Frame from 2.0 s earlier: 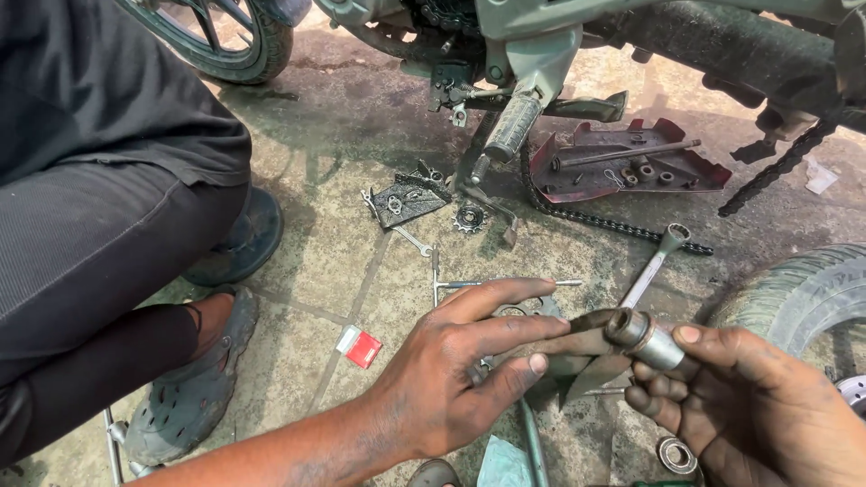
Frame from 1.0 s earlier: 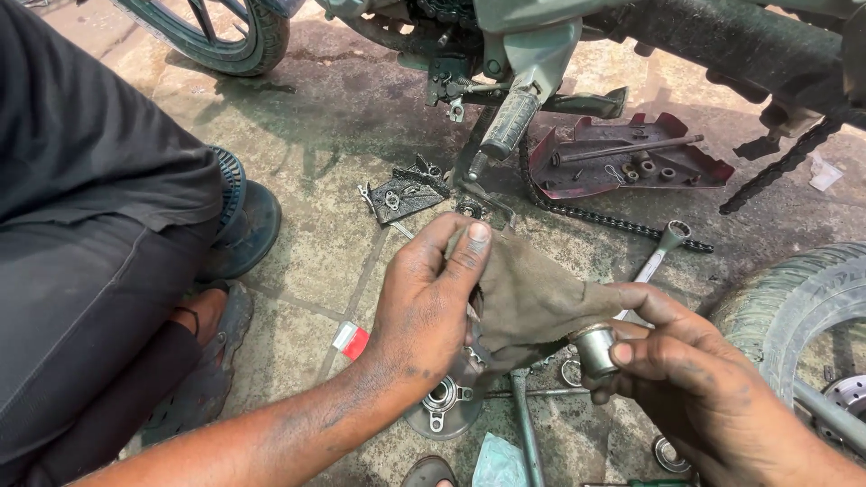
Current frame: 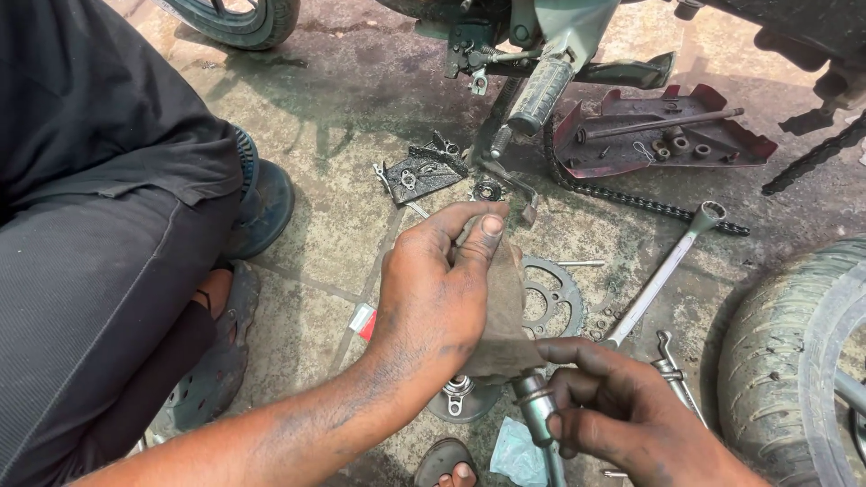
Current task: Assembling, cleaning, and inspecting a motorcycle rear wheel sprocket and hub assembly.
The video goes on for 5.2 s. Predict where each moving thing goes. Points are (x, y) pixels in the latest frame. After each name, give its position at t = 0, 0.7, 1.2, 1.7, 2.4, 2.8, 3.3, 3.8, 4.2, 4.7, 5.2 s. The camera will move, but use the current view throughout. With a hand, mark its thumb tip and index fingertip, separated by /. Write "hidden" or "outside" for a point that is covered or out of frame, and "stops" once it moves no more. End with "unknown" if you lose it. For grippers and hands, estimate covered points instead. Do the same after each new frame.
dirty grey-brown rag: (503, 317) (561, 312) (520, 333) (619, 385) (533, 364) (582, 355) (563, 338) (564, 362) (599, 429) (588, 367) (583, 421)
flanged steel spacer sleeve: (537, 409) (614, 329) (583, 365) hidden hidden hidden hidden hidden hidden hidden hidden
left hand: (496, 219)/(504, 211) (556, 339)/(542, 325) (566, 256)/(556, 286) (632, 482)/(730, 474) (510, 301)/(539, 294) (535, 316)/(556, 310) (517, 284)/(562, 307) (536, 295)/(547, 346) (576, 349)/(567, 307) (513, 271)/(559, 318) (568, 308)/(581, 310)
right hand: (565, 432)/(536, 357) (633, 355)/(624, 294) (595, 402)/(604, 279) (596, 372)/(600, 276) (561, 388)/(542, 324) (600, 344)/(621, 350) (563, 363)/(569, 298) (569, 377)/(572, 335) (600, 364)/(586, 333) (623, 354)/(608, 297) (566, 392)/(572, 328)

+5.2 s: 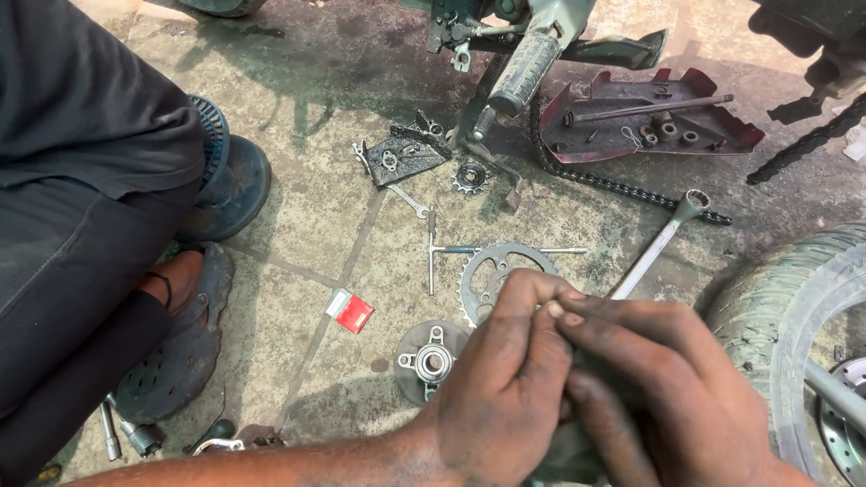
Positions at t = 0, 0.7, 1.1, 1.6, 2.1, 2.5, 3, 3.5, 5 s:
dirty grey-brown rag: (575, 433) (573, 384) (580, 367) (605, 402) (564, 402) (540, 377) (558, 392) (541, 387) (554, 341)
flanged steel spacer sleeve: hidden hidden hidden hidden hidden hidden hidden (538, 357) (622, 315)
left hand: (562, 309)/(576, 311) (550, 319)/(564, 295) (604, 374)/(587, 321) (613, 433)/(578, 314) (520, 307)/(558, 350) (505, 290)/(551, 325) (574, 352)/(552, 362) (525, 298)/(545, 361) (545, 332)/(564, 293)
right hand: (557, 399)/(565, 331) (577, 364)/(587, 283) (581, 405)/(579, 280) (594, 338)/(584, 291) (600, 339)/(594, 313) (549, 410)/(555, 320) (562, 405)/(560, 306) (556, 422)/(547, 323) (622, 348)/(623, 294)

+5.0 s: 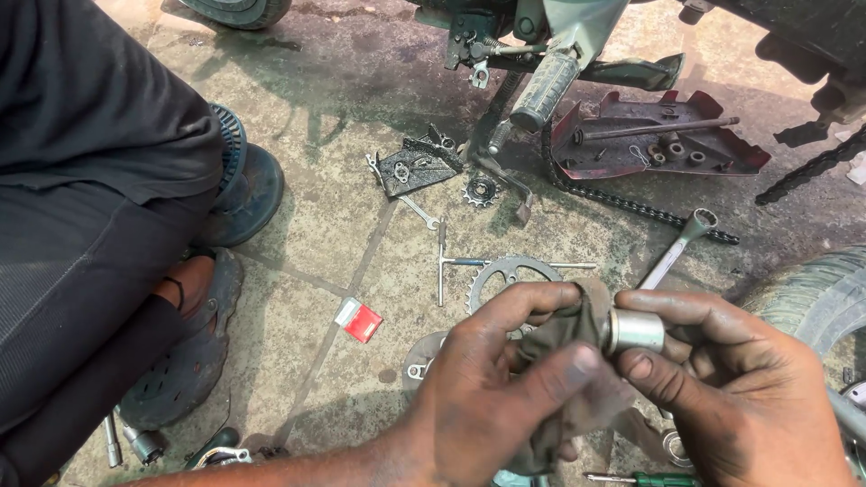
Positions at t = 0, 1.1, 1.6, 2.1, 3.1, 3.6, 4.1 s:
dirty grey-brown rag: (568, 354) (573, 406) (552, 308) (538, 352) (520, 409) (536, 420) (529, 410)
flanged steel spacer sleeve: (633, 331) (589, 343) (551, 415) (527, 460) (528, 458) (578, 408) (559, 397)
left hand: (561, 346)/(579, 308) (571, 292)/(566, 319) (597, 432)/(602, 388) (534, 425)/(531, 403) (511, 408)/(532, 405) (539, 413)/(561, 370) (539, 402)/(539, 375)
right hand: (633, 365)/(634, 311) (611, 342)/(623, 323) (635, 367)/(609, 398) (598, 422)/(590, 395) (548, 485)/(555, 471) (567, 429)/(574, 392) (580, 396)/(569, 384)

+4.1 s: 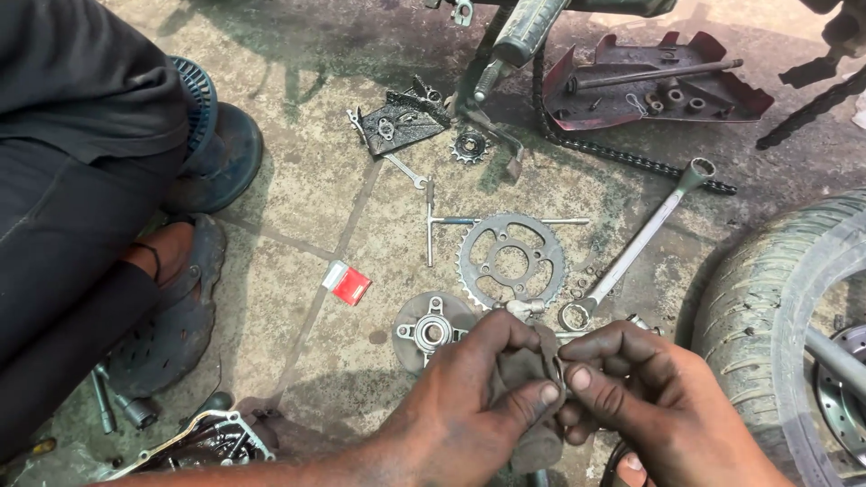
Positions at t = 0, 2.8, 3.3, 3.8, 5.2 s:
dirty grey-brown rag: (530, 392) (498, 383) (508, 378) (504, 361) (514, 348)
flanged steel spacer sleeve: (562, 377) (527, 328) (540, 324) (536, 299) (569, 289)
left hand: (541, 384)/(541, 355) (509, 298)/(518, 327) (510, 282)/(519, 318) (501, 264)/(518, 293) (499, 273)/(519, 279)

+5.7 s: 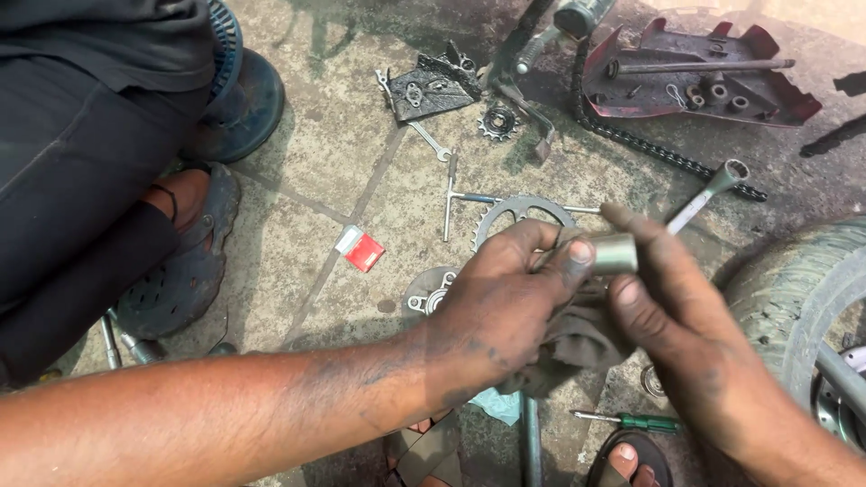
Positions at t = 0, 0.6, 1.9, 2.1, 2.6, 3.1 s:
dirty grey-brown rag: (579, 338) (569, 371) (450, 419) stops
flanged steel spacer sleeve: (609, 254) (600, 317) (612, 308) (608, 309) (602, 322) (542, 355)
round grey sprocket carrier hub: (430, 294) (430, 294) (453, 315) (457, 312) (429, 300) (507, 319)
left hand: (583, 251)/(584, 270) (571, 295)/(565, 320) (442, 362)/(468, 303) (466, 354)/(453, 283) (312, 244)/(402, 219) (437, 311)/(478, 271)
right hand: (607, 288)/(600, 235) (602, 346)/(590, 301) (620, 327)/(623, 305) (627, 334)/(627, 303) (618, 328)/(624, 279) (569, 374)/(565, 326)

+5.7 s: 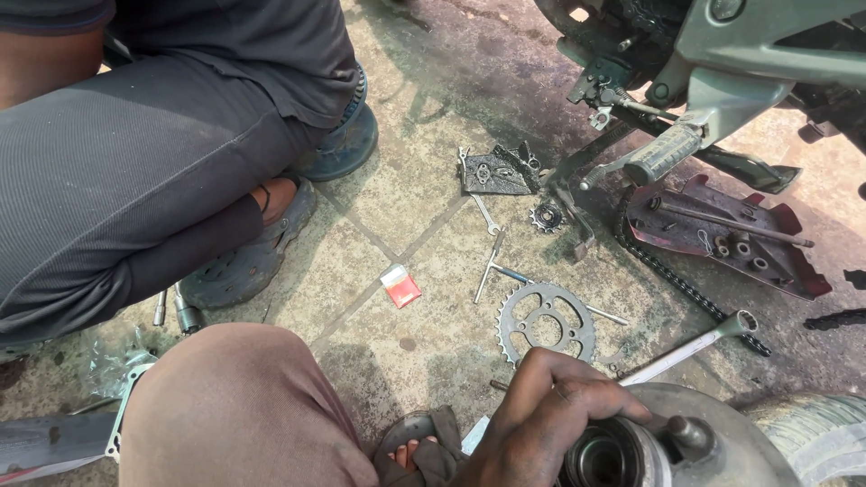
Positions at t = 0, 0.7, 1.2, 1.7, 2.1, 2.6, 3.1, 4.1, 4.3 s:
round grey sprocket carrier hub: (663, 444) (657, 438) (671, 442) (721, 473) (682, 377) (703, 353) (701, 350) (664, 332) (661, 333)
left hand: (660, 466)/(631, 403) (646, 463)/(623, 400) (657, 468)/(635, 410) (680, 470)/(669, 442) (743, 475)/(652, 318) (744, 452)/(675, 297) (722, 443)/(672, 293) (684, 399)/(636, 270) (665, 394)/(636, 272)

